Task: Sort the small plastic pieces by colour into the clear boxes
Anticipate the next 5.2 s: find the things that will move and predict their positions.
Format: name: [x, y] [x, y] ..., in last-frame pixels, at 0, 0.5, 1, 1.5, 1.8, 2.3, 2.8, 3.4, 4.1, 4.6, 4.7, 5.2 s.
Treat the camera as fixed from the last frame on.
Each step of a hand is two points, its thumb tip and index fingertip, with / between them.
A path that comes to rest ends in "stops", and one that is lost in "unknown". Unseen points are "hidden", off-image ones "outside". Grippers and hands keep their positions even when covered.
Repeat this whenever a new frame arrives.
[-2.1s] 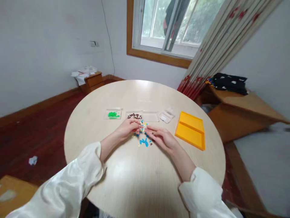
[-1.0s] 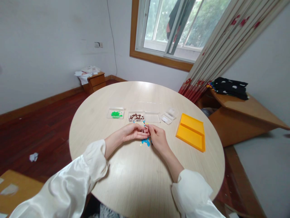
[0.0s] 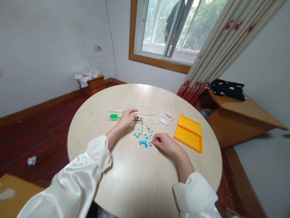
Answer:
left hand: [134, 115]/[138, 112] [149, 131]/[151, 132] [146, 129]/[148, 129] [132, 118]/[134, 118] [132, 117]/[134, 115] [149, 132]/[148, 133] [146, 128]/[146, 129] [132, 120]/[134, 120] [136, 121]/[139, 121] [140, 127]/[143, 126] [140, 127]/[143, 126] [140, 128]/[141, 129]
right hand: [154, 142]/[153, 145] [152, 132]/[150, 133] [150, 136]/[149, 135] [151, 147]/[149, 149] [151, 137]/[150, 139] [148, 133]/[149, 134] [152, 130]/[149, 130] [153, 133]/[151, 134] [153, 127]/[149, 126] [151, 128]/[146, 128] stops

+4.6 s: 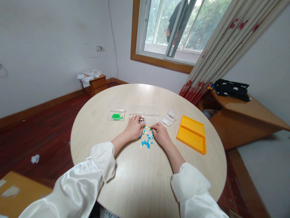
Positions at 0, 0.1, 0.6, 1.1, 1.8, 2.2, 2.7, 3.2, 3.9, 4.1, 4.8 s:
left hand: [143, 127]/[146, 126] [143, 127]/[146, 127] [143, 129]/[144, 130] [141, 124]/[144, 124] [145, 128]/[146, 127] [145, 129]/[149, 128] [141, 122]/[144, 120] [135, 115]/[138, 112] [136, 123]/[139, 123] [134, 122]/[137, 123] [135, 121]/[137, 122]
right hand: [153, 129]/[149, 129] [154, 128]/[149, 129] [153, 130]/[148, 129] [151, 130]/[147, 130] [151, 126]/[148, 126] [148, 128]/[144, 127] [152, 126]/[150, 124] [161, 126]/[157, 124] [170, 127]/[167, 125] [173, 127]/[170, 126] [154, 129]/[147, 127]

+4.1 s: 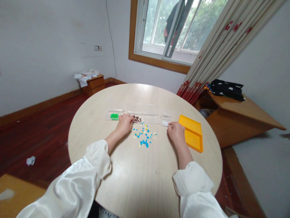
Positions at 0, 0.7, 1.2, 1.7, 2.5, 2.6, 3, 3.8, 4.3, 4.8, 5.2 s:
right hand: [171, 126]/[167, 125] [152, 129]/[145, 126] [152, 128]/[147, 127] [152, 130]/[147, 129] [150, 132]/[146, 132] [150, 132]/[146, 133] [147, 133]/[146, 132] [150, 131]/[146, 132] [151, 131]/[147, 132] [154, 125]/[151, 123] [159, 118]/[158, 116]

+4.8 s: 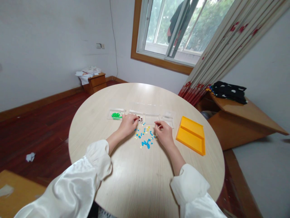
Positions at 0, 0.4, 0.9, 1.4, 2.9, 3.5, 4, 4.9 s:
left hand: [137, 120]/[139, 122] [138, 121]/[140, 122] [138, 121]/[140, 122] [140, 126]/[143, 127] [140, 127]/[142, 127] [142, 127]/[144, 126] [147, 128]/[147, 126] [148, 126]/[147, 126]
right hand: [156, 125]/[154, 123] [162, 118]/[161, 117] [163, 118]/[160, 114] [153, 132]/[149, 132] [151, 133]/[151, 135] [152, 133]/[150, 135] [151, 125]/[149, 126] [150, 124]/[151, 125]

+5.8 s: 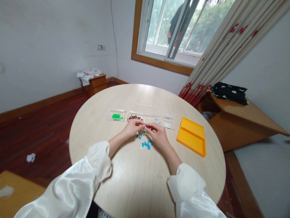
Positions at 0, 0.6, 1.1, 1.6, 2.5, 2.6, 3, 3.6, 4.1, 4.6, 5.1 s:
left hand: [146, 127]/[146, 127] [146, 125]/[144, 127] [146, 127]/[147, 122] [145, 123]/[146, 122] [134, 121]/[135, 123] [132, 122]/[134, 124] [132, 123]/[135, 126] [132, 125]/[134, 127] [135, 124]/[136, 125] stops
right hand: [145, 128]/[143, 126] [158, 121]/[157, 118] [150, 125]/[146, 123] [149, 126]/[147, 127] [149, 128]/[143, 126] [147, 129]/[141, 125] [146, 129]/[142, 128] [148, 127]/[145, 125] [156, 121]/[155, 119] [161, 119]/[161, 116] [159, 121]/[156, 119]

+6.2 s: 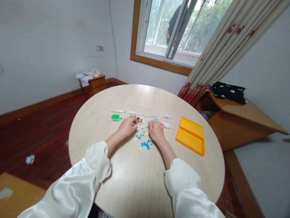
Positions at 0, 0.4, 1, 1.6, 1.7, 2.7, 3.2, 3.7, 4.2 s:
left hand: [135, 125]/[137, 126] [135, 125]/[137, 126] [135, 126]/[137, 126] [141, 128]/[141, 128] [141, 128]/[142, 128] [134, 130]/[136, 132] [135, 127]/[137, 129] stops
right hand: [149, 122]/[148, 125] [168, 118]/[165, 118] [171, 120]/[167, 120] [142, 128]/[141, 128] [143, 128]/[142, 129] [143, 130]/[142, 130] [145, 128]/[143, 130] [145, 126]/[144, 128] [154, 122]/[152, 119]

